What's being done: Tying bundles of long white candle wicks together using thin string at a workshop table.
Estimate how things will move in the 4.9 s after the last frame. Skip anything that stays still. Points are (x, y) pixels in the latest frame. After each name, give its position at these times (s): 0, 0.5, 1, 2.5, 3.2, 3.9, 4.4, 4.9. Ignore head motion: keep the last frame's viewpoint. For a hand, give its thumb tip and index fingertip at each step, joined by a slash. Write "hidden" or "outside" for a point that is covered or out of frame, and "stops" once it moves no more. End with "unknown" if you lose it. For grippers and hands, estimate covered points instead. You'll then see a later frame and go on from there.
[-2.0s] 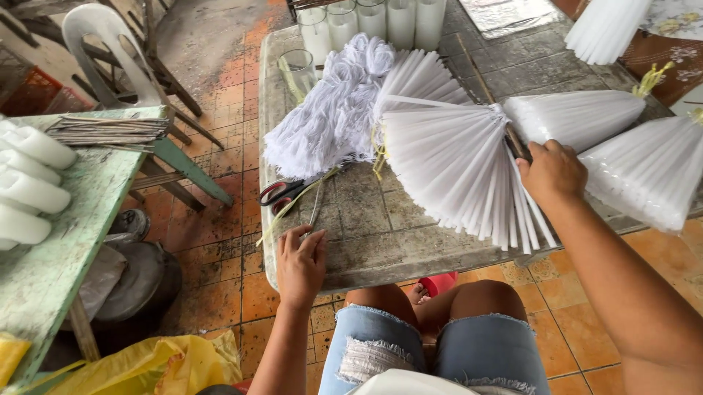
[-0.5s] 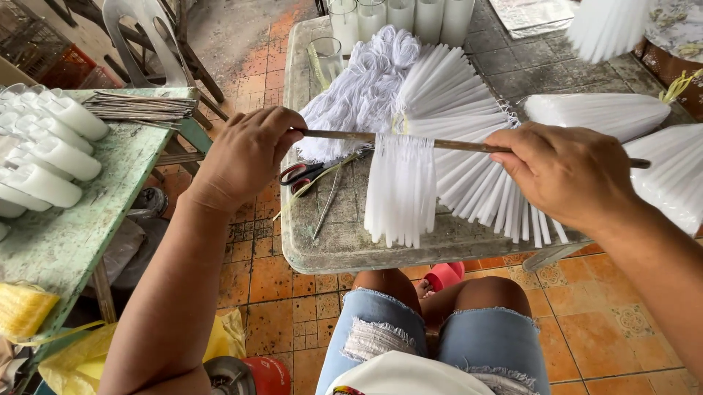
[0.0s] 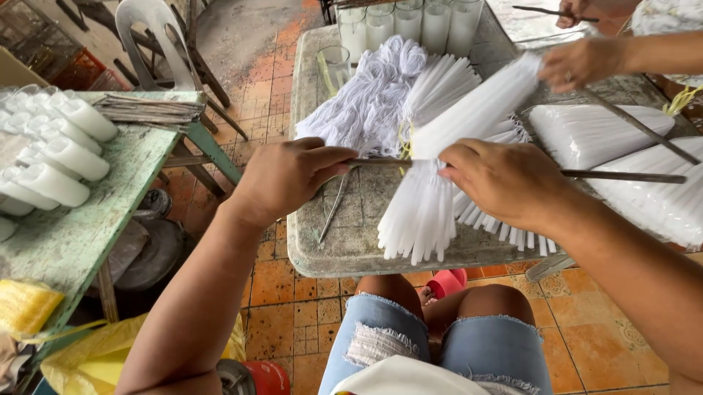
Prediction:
bundle of thin white candles: (420, 211) (400, 210) (420, 193) (432, 192) (421, 191) (373, 176) (352, 171) (345, 176)
long wooden stick: (516, 170) (522, 163) (521, 150) (516, 146) (515, 147) (671, 148) (450, 145) (496, 80)
long metal needle: (333, 207) (333, 207) (333, 207) (355, 143) (373, 140) (382, 112) (362, 101) hidden
yellow plastic string: hidden hidden hidden hidden (327, 214) (351, 198) (334, 191) (324, 192)
left hand: (348, 168)/(355, 156) (385, 162)/(385, 150) (333, 172)/(353, 166) (318, 151)/(315, 146) (357, 143)/(357, 137) (347, 131)/(348, 128) (323, 126)/(324, 125) (313, 136)/(315, 135)
right hand: (445, 179)/(447, 162) (491, 173)/(500, 164) (553, 160)/(560, 145) (556, 151)/(559, 140) (538, 152)/(540, 139) (681, 157)/(667, 145) (468, 193)/(464, 182) (472, 107)/(473, 95)

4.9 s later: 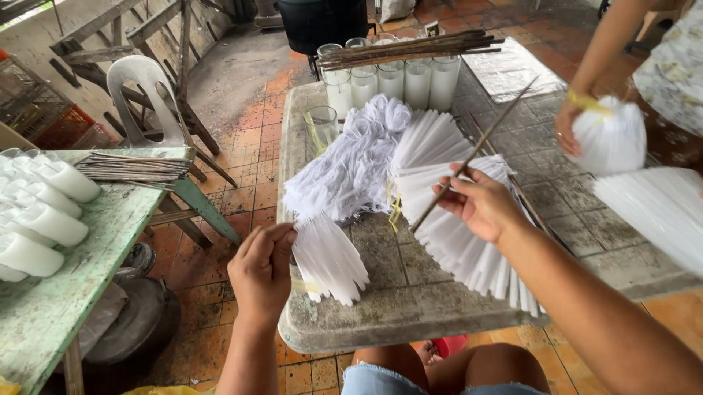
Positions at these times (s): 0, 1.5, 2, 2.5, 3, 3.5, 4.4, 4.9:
bundle of thin white candles: (327, 258) (416, 295) (415, 291) (397, 279) (414, 296) (404, 279) (417, 293) (431, 302)
long wooden stick: (473, 154) (472, 122) stops
long metal needle: hidden (447, 245) (443, 243) (499, 263) (547, 299) hidden hidden (362, 277)
yellow plastic string: (304, 286) (332, 319) (334, 278) (358, 260) (358, 199) (461, 240) (464, 246) (477, 187)
left hand: (291, 230)/(293, 227) (386, 234)/(386, 216) (348, 229)/(341, 222) (508, 263)/(504, 272) (645, 347)/(659, 345) outside/(503, 374) (384, 212)/(384, 201) (476, 219)/(472, 204)
right hand: (453, 180)/(453, 167) (383, 246)/(375, 240) (395, 237)/(385, 237) (398, 229)/(387, 221) (392, 231)/(380, 208) (403, 217)/(390, 204) (408, 221)/(406, 179) (433, 199)/(410, 200)

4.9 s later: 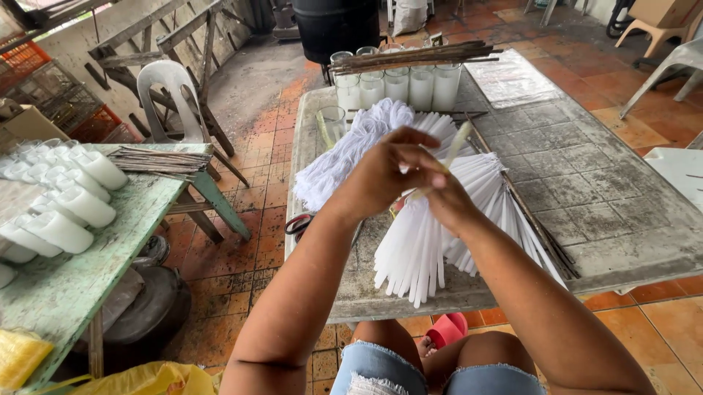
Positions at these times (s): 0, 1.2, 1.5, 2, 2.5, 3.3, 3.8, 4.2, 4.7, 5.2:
bundle of thin white candles: (412, 250) (405, 251) (403, 250) (397, 256) (402, 257) (411, 260) (405, 260) stops
yellow plastic string: (450, 156) (405, 161) (403, 168) (401, 184) (415, 168) (439, 164) (448, 160) (454, 168) (441, 165) (445, 158)
left hand: (446, 178)/(445, 168) (417, 151)/(412, 126) (410, 145)/(412, 131) (416, 153)/(417, 143) (419, 158)/(414, 123) (441, 169)/(439, 161) (444, 164)/(439, 163) (449, 172)/(443, 172) (444, 168)/(443, 165) (443, 162)/(441, 158)
right hand: (417, 168)/(399, 170) (405, 182)/(401, 178) (405, 184)/(400, 179) (404, 173)/(390, 163) (407, 157)/(410, 153) (443, 157)/(446, 149) (456, 178)/(449, 150) (447, 184)/(450, 158) (451, 157)/(453, 157) (460, 147)/(452, 142)

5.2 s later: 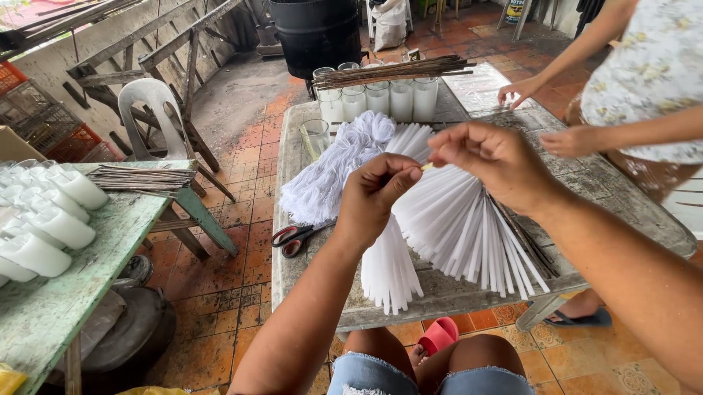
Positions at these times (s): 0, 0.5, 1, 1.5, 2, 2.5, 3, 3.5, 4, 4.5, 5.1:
yellow plastic string: (425, 167) (438, 177) (449, 187) (406, 195) (409, 192) (400, 201) (398, 194) (398, 195) (400, 187) (384, 195) (386, 189)
left hand: (423, 170)/(422, 166) (427, 181)/(426, 178) (444, 187)/(447, 180) (399, 191)/(399, 194) (408, 196)/(405, 191) (400, 207)/(400, 206) (397, 200)/(397, 198) (397, 199)/(394, 197) (397, 191)/(394, 193) (395, 184)/(388, 177) (387, 156)/(381, 166)
right hand: (439, 155)/(431, 151) (436, 178)/(437, 174) (435, 185)/(420, 188) (415, 198)/(414, 195) (417, 198)/(413, 195) (407, 197)/(404, 195) (407, 191)/(407, 189) (408, 189)/(406, 191) (411, 189)/(407, 180) (386, 207)/(387, 205) (384, 203)/(391, 201)

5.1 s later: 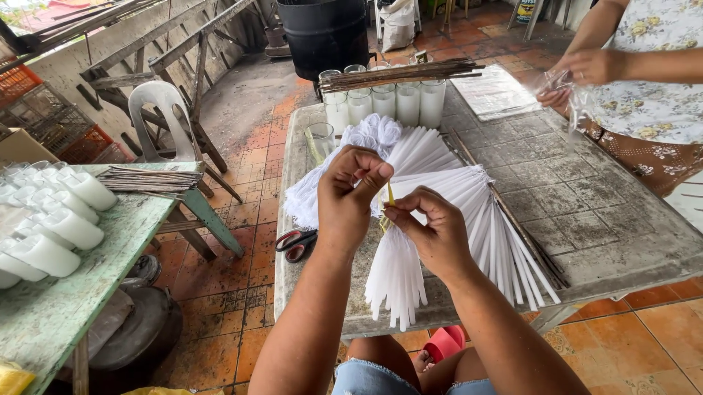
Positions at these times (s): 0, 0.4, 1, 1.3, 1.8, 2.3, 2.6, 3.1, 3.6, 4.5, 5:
bundle of thin white candles: (395, 276) (402, 277) (399, 269) (399, 269) (396, 271) (395, 268) (405, 272) (503, 287) (635, 294) (501, 146) (519, 82)
yellow plastic string: (390, 197) (393, 195) (401, 187) (402, 187) (402, 192) (401, 202) (410, 194) (570, 194) outside (530, 171) (527, 198)
left hand: (391, 164)/(385, 175) (395, 164)/(389, 173) (395, 197)/(392, 196) (400, 189)/(396, 188) (398, 191)/(395, 189) (394, 189)/(392, 193) (399, 196)/(395, 197) (354, 240)/(355, 234) (359, 278)/(363, 273) stops
right hand: (387, 211)/(394, 209) (391, 211)/(395, 207) (413, 189)/(413, 186) (401, 194)/(402, 189) (403, 195)/(404, 195) (405, 207)/(405, 207) (401, 204)/(402, 209) (597, 179)/(575, 184) outside (536, 166)/(544, 165) (504, 228)/(506, 221)

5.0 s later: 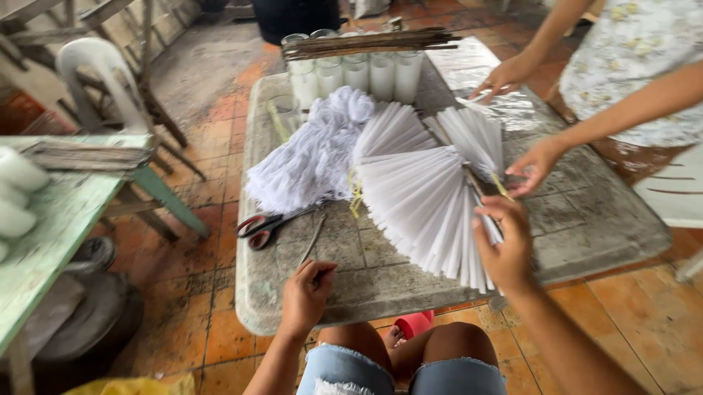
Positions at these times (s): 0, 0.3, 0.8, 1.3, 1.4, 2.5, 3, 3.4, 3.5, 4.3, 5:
yellow plastic string: hidden hidden (278, 117) (275, 116) (274, 115) hidden hidden (281, 368) (282, 363) (287, 342) hidden
left hand: (330, 271)/(335, 267) (298, 264)/(299, 259) (248, 115)/(248, 119) (272, 99)/(259, 102) (262, 99)/(264, 106) (365, 324)/(361, 262) (389, 339)/(383, 341) (388, 351)/(378, 346) (368, 350)/(367, 347) (375, 369)/(384, 333) (276, 308)/(284, 312)
right hand: (478, 219)/(480, 211) (330, 243)/(330, 233) (310, 231)/(309, 229) (305, 229)/(305, 230) (303, 229)/(303, 230) (342, 309)/(337, 302) (398, 347)/(393, 330) (392, 347)/(384, 339) (413, 337)/(410, 326) (363, 369)/(365, 355) (410, 308)/(411, 268)

